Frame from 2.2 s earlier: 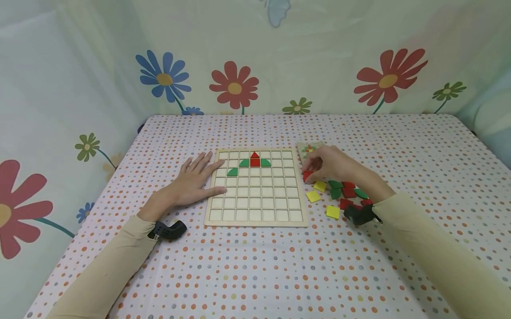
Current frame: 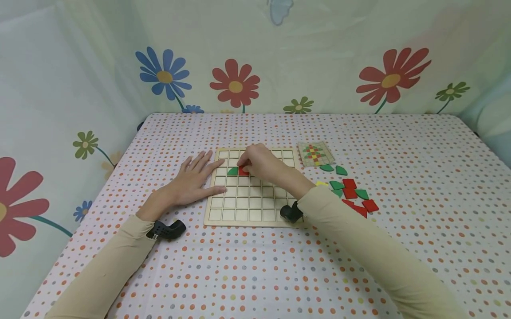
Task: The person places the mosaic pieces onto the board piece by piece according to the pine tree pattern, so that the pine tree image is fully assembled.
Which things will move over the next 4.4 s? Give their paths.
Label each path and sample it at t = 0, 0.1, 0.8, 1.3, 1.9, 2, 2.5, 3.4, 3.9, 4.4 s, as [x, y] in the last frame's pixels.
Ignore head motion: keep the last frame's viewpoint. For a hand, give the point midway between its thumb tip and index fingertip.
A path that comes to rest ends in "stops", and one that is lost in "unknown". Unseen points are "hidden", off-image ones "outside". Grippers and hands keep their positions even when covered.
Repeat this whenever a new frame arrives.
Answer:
right hand: [251, 168] [251, 168] [251, 169] [271, 182] [342, 187] [349, 187] [355, 185] [356, 186] [323, 187] [325, 188]

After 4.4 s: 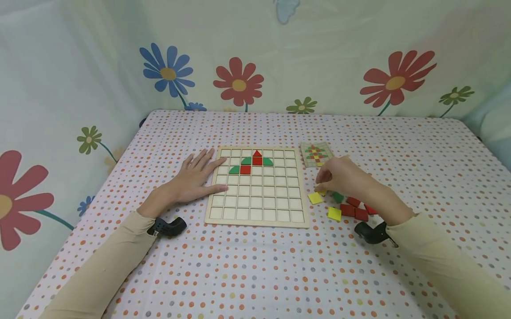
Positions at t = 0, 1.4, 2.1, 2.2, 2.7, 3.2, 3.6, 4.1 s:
yellow square tile: [322, 191] [296, 173] [258, 170] stops
right hand: [327, 189] [306, 174] [267, 168] [266, 168] [265, 168] [264, 169] [270, 173] [312, 185]

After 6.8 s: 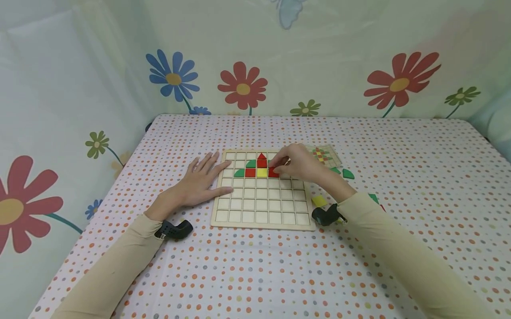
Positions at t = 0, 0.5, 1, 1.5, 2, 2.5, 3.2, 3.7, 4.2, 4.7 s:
green quarter-circle tile: [348, 174] [348, 174] [348, 174] [348, 174] [348, 174] [348, 174] [347, 172] [345, 171] [346, 170] [331, 170]
right hand: [283, 171] [283, 172] [283, 171] [282, 171] [284, 176] [332, 179] [355, 176] [355, 173] [356, 173] [342, 171]

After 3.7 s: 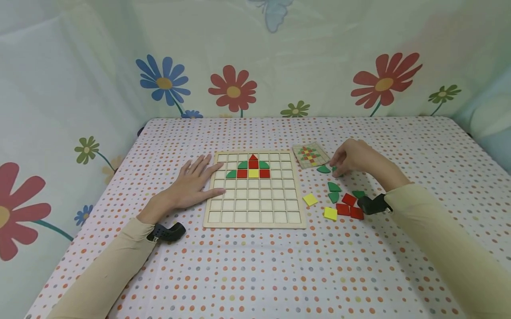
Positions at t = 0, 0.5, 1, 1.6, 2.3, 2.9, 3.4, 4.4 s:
green quarter-circle tile: [335, 169] [335, 168] [321, 168] [277, 171] stops
right hand: [344, 171] [346, 171] [332, 169] [286, 170] [284, 171] [289, 173] [313, 193] [340, 200]

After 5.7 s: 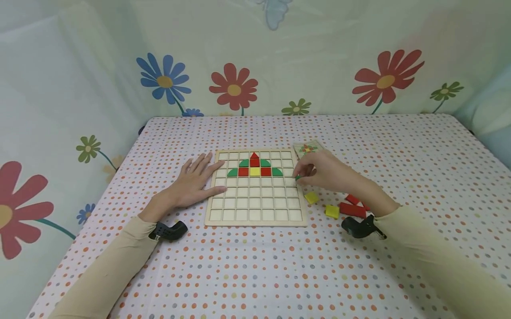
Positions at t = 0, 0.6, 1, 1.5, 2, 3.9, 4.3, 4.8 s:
green quarter-circle tile: [299, 177] [251, 178] [244, 181] stops
right hand: [307, 182] [261, 177] [254, 180] [254, 181] [253, 181] [353, 210] stops

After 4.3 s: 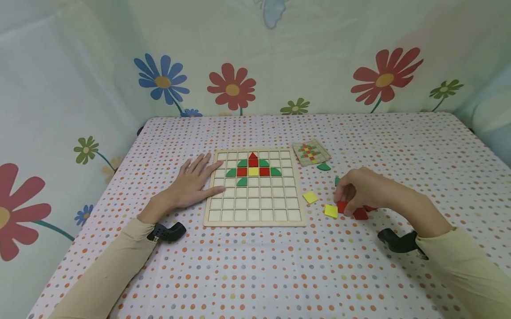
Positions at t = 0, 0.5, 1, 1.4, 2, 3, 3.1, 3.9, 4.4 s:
red square tile: [342, 206] [343, 205] [299, 183] [256, 177] [254, 181] stops
right hand: [352, 210] [350, 208] [306, 184] [267, 177] [261, 180] [260, 181] [261, 181] [327, 174] [345, 180]

